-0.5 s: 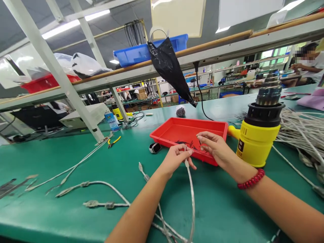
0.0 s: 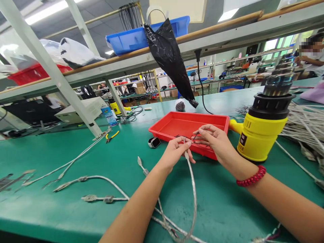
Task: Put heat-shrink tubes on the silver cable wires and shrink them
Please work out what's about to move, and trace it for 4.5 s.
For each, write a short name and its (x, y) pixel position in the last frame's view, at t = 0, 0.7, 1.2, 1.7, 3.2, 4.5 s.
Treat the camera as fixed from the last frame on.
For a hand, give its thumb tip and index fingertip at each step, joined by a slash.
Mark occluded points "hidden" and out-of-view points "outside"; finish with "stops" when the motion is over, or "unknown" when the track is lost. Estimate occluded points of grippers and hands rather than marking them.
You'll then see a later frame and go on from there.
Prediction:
silver braided USB cable: (195, 202) (195, 204) (197, 203) (197, 203) (196, 206) (210, 209)
black heat-shrink tube: (195, 136) (194, 136) (193, 137) (193, 137) (191, 141) hidden
left hand: (194, 142)/(192, 144) (193, 142)/(193, 142) (194, 143)/(192, 144) (194, 144)/(192, 144) (195, 144)/(192, 146) (203, 157)/(198, 163)
right hand: (197, 130)/(200, 131) (196, 130)/(200, 132) (193, 134)/(198, 133) (193, 135)/(198, 133) (190, 140)/(193, 139) (189, 142)/(191, 142)

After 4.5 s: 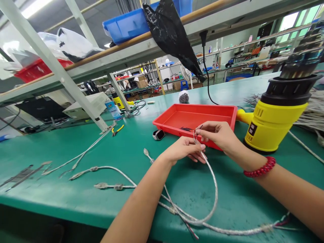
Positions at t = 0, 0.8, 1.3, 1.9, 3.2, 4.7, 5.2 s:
silver braided USB cable: (216, 196) (211, 194) (208, 193) (199, 194) (182, 188) (172, 186) (163, 182)
black heat-shrink tube: hidden hidden hidden hidden (201, 127) (199, 127) (209, 124)
left hand: (209, 147)/(204, 153) (208, 142)/(209, 144) (206, 140)/(203, 146) (198, 137)/(198, 148) (193, 127)/(200, 143) (196, 131)/(204, 150) (201, 141)/(205, 149)
right hand: (195, 132)/(197, 132) (196, 128)/(201, 135) (196, 132)/(197, 135) (196, 134)/(199, 138) (202, 129)/(197, 126) (197, 135)/(199, 138) (205, 131)/(207, 131)

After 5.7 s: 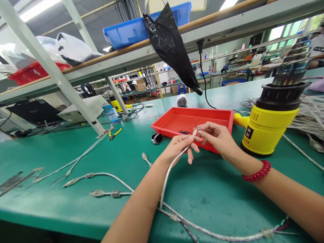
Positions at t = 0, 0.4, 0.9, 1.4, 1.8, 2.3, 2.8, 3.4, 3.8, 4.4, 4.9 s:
silver braided USB cable: (165, 186) (185, 190) (203, 192) (208, 191) (213, 182) hidden outside (308, 208) (305, 194) hidden outside
black heat-shrink tube: (196, 124) (196, 122) (188, 128) (187, 128) (190, 125) hidden hidden hidden hidden hidden outside
left hand: (197, 138)/(204, 142) (202, 138)/(206, 140) (191, 130)/(189, 123) (192, 132)/(194, 132) (191, 130)/(192, 129) (160, 121)/(172, 123) (184, 138)/(187, 127) (208, 146)/(206, 146) (210, 148)/(207, 141) (200, 139)/(203, 140) (198, 139)/(196, 143)
right hand: (197, 132)/(200, 133) (194, 134)/(189, 133) (195, 137)/(192, 143) (194, 140)/(198, 150) (197, 133)/(194, 141) unknown

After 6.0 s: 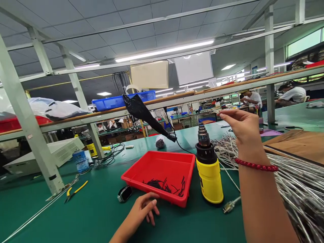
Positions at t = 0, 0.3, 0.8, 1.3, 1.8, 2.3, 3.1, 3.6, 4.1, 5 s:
silver braided USB cable: (233, 203) (235, 208) (234, 208) (235, 209) (235, 209) (234, 209) (234, 208) (282, 188) (284, 187) (286, 189)
right hand: (219, 115)/(222, 112) (216, 118)/(217, 117) (213, 120)/(213, 119) (213, 121)/(213, 121) (212, 123)/(211, 122) (211, 123)/(211, 123) (211, 123)/(211, 123) (212, 122)/(215, 124) (213, 121)/(217, 124) (218, 122)/(222, 125)

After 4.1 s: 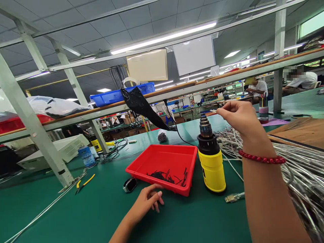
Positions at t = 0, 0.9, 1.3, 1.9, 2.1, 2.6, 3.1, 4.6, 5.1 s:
silver braided USB cable: (291, 175) (293, 178) (291, 177) (294, 173) (290, 174) (294, 173) (297, 174) (246, 192) (246, 191)
right hand: (216, 111)/(220, 113) (221, 111)/(224, 114) (222, 112)/(225, 117) (222, 114)/(226, 118) (221, 114)/(225, 118) (220, 115)/(224, 120) (222, 114)/(225, 120) (225, 114)/(224, 113) (224, 114)/(223, 113)

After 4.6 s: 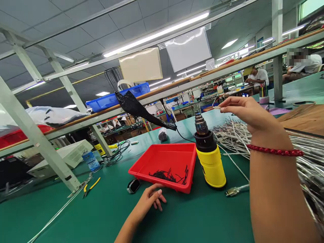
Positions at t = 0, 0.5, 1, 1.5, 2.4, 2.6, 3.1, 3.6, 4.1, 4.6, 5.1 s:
right hand: (219, 110)/(219, 109) (218, 110)/(217, 109) (217, 110)/(217, 109) (216, 109)/(216, 108) (207, 109)/(205, 109) (210, 109)/(209, 109) (217, 107)/(216, 108) (218, 107)/(216, 110) (220, 108)/(220, 112) (223, 106)/(223, 110) (221, 105)/(222, 109)

